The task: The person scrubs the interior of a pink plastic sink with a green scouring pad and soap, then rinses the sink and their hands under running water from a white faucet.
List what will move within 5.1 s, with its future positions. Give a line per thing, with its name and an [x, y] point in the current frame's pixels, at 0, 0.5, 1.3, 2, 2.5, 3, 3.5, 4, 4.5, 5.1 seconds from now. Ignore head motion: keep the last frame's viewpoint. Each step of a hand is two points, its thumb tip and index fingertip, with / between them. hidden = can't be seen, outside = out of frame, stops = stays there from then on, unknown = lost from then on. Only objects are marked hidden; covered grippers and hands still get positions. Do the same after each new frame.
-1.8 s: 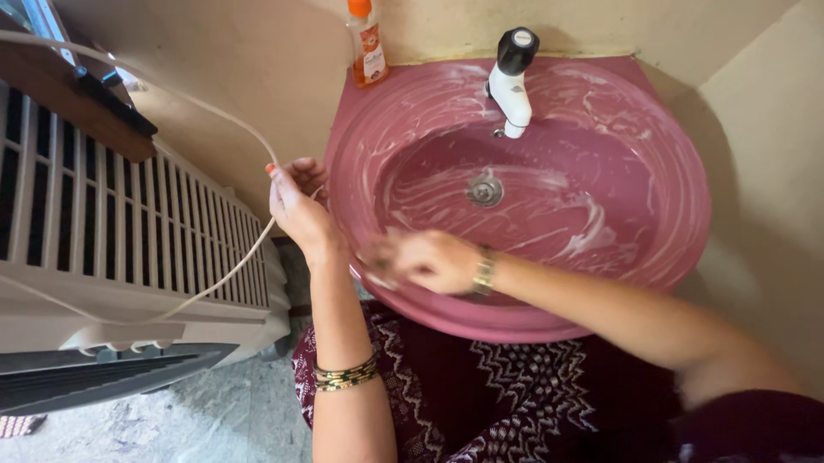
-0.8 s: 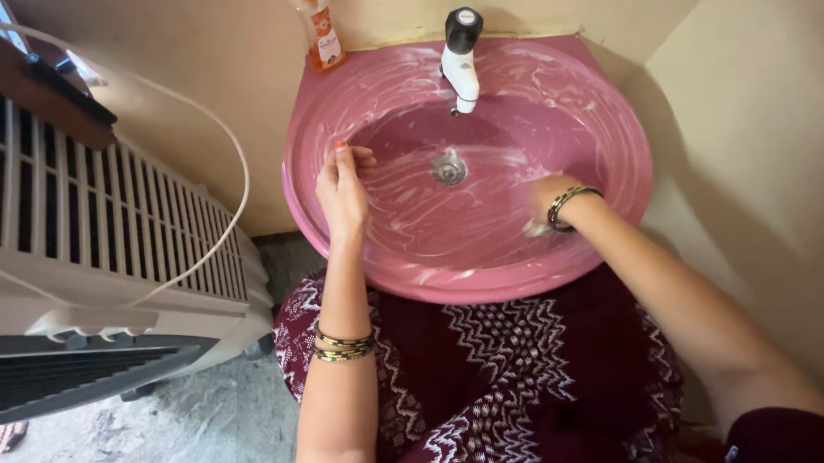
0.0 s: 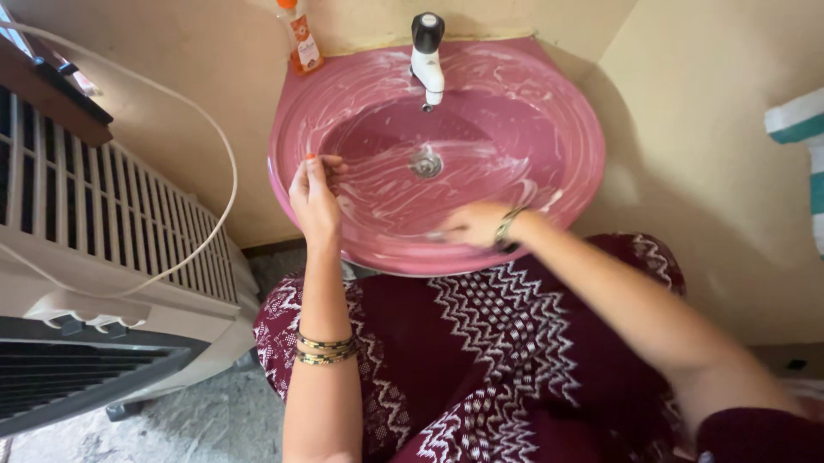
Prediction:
green scouring pad: [438, 235] [424, 212] [398, 204] [374, 183] [399, 160] [447, 167] [408, 244] [419, 249] [431, 255] [390, 211]
left hand: [309, 155]/[335, 160] [315, 149]/[341, 156] [309, 135]/[336, 145] [314, 139]/[338, 149] [317, 135]/[341, 146] [310, 136]/[336, 146] [314, 134]/[340, 144] [315, 130]/[341, 141] [309, 134]/[335, 144] [306, 137]/[333, 146]
right hand: [454, 233]/[458, 228] [417, 235]/[423, 203] [412, 218]/[412, 186] [379, 210]/[374, 180] [381, 199]/[395, 161] [415, 215]/[430, 186] [427, 237]/[418, 235] [467, 217]/[484, 208] [442, 244]/[455, 245] [449, 219]/[474, 193]

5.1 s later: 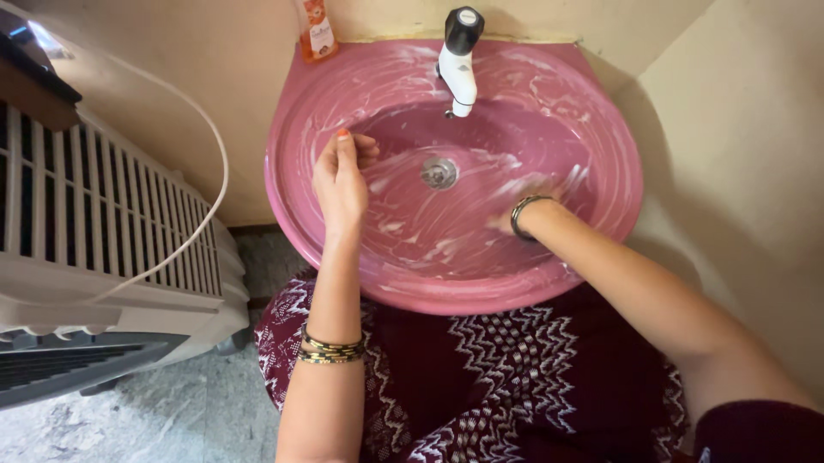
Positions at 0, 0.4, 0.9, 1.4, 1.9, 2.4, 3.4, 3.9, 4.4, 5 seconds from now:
green scouring pad: [414, 216] [387, 181] [381, 206] [375, 231] [386, 176] [398, 117] [448, 99] [458, 115] [486, 149] [503, 156]
left hand: [341, 135]/[367, 146] [336, 137]/[362, 147] [339, 132]/[366, 141] [333, 131]/[362, 140] [334, 131]/[361, 138] [325, 133]/[353, 140] [322, 144]/[345, 148] [335, 141]/[362, 148] stops
right hand: [474, 229]/[499, 203] [394, 215]/[391, 169] [375, 214]/[372, 197] [400, 246]/[386, 234] [340, 219]/[334, 188] [391, 162]/[411, 131] [430, 136]/[454, 93] [420, 172]/[440, 119] [432, 173]/[465, 138] [407, 204]/[412, 171]

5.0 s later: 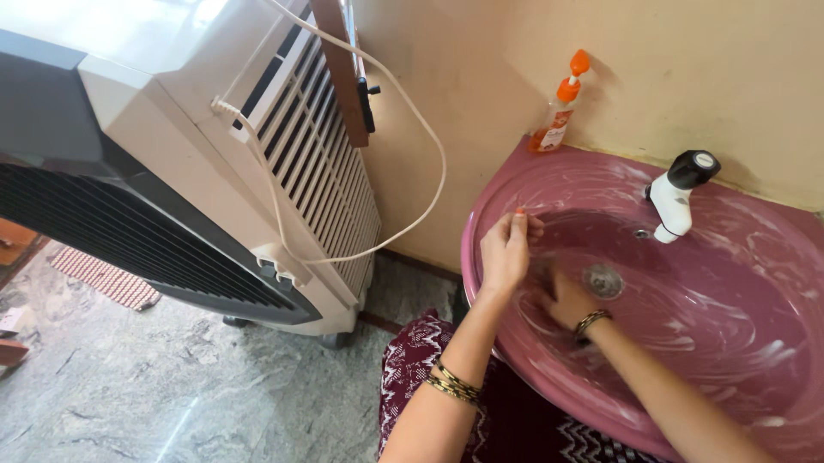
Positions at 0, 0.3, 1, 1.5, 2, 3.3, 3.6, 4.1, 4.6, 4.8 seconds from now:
green scouring pad: [658, 289] [666, 296] [661, 295] [699, 323] [747, 357] [548, 375] [635, 421] [772, 376] [683, 207] [727, 240]
right hand: [538, 290]/[555, 262] [594, 291]/[636, 288] [586, 296]/[624, 281] [621, 351]/[638, 340] [602, 368]/[619, 372] [558, 390]/[556, 367] [635, 434]/[633, 407] [775, 395]/[771, 378] [642, 248]/[676, 204] [687, 262]/[711, 227]

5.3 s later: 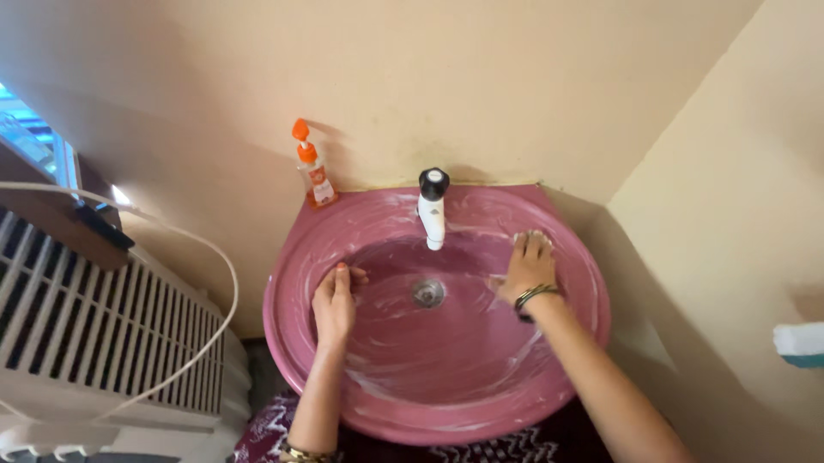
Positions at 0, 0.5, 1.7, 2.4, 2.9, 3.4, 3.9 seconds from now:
green scouring pad: [533, 239] hidden [479, 297] [417, 319] [394, 292] [387, 252] [379, 212]
left hand: [340, 265]/[360, 273] [341, 265]/[361, 274] [347, 267]/[366, 276] [359, 271]/[369, 278] [354, 268]/[363, 272] [361, 279]/[360, 269] [378, 280]/[374, 268]
right hand: [493, 275]/[527, 227] [516, 366]/[521, 353] [451, 334]/[457, 311] [420, 333]/[426, 310] [371, 321]/[377, 299] [385, 292]/[382, 261] [352, 252]/[364, 222]

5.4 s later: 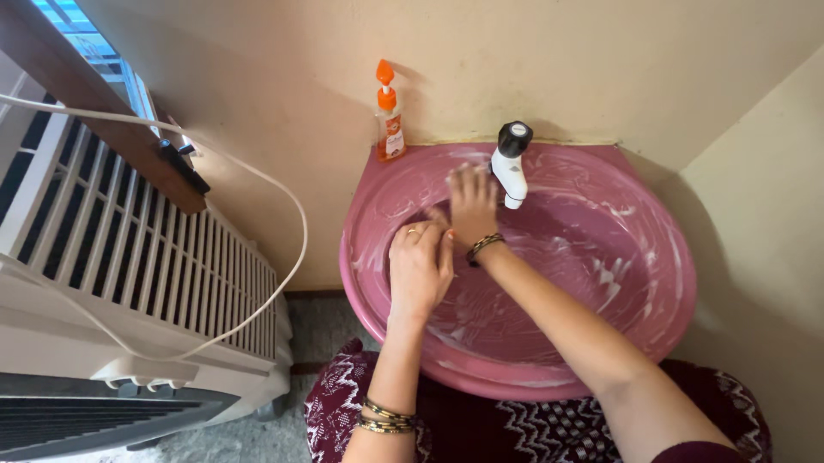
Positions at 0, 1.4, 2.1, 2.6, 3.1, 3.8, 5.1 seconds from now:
green scouring pad: [467, 175] [443, 175] [415, 328] [454, 324] [452, 318] [466, 289] [503, 316]
left hand: [447, 234]/[444, 233] [412, 230]/[410, 228] [373, 224]/[369, 218] [428, 227]/[434, 227] [442, 227]/[446, 229] [437, 225]/[442, 227] [455, 244]/[452, 236]
right hand: [430, 215]/[437, 179] [415, 207]/[417, 177] [446, 339]/[454, 341] [478, 340]/[474, 315] [468, 330]/[452, 311] [476, 300]/[477, 292] [507, 319]/[511, 310]

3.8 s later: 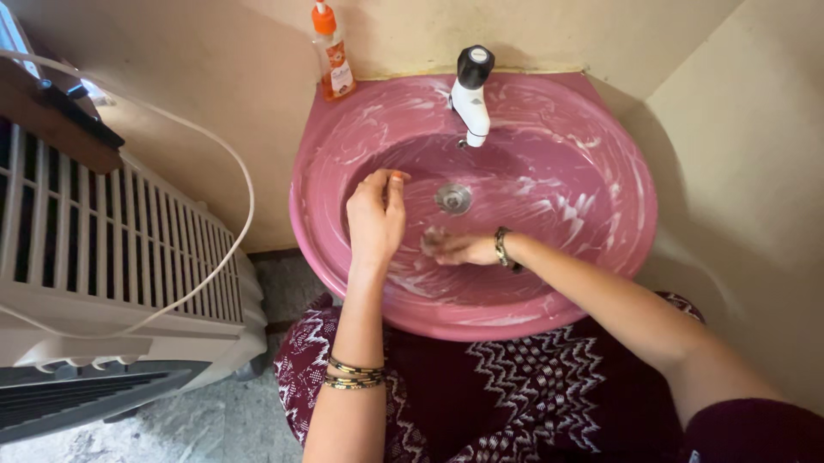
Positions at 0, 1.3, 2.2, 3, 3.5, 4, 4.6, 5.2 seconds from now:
green scouring pad: [434, 240] [490, 262] [498, 249] stops
black faucet knob: [475, 66] [475, 66] [481, 72] [473, 72] [466, 73] [462, 75] [460, 73] [452, 79]
left hand: [395, 174]/[401, 175] [418, 193]/[414, 184] [481, 85]/[486, 55] [480, 83]/[485, 53] [478, 81]/[485, 53] [479, 80]/[482, 55] [482, 79]/[482, 53] [477, 77]/[473, 51]
right hand: [445, 251]/[446, 242] [478, 267]/[482, 258] [457, 155]/[446, 155] [460, 153]/[451, 150] [461, 153]/[451, 150] [461, 154]/[450, 152] [462, 155]/[454, 152] [455, 156]/[446, 153]

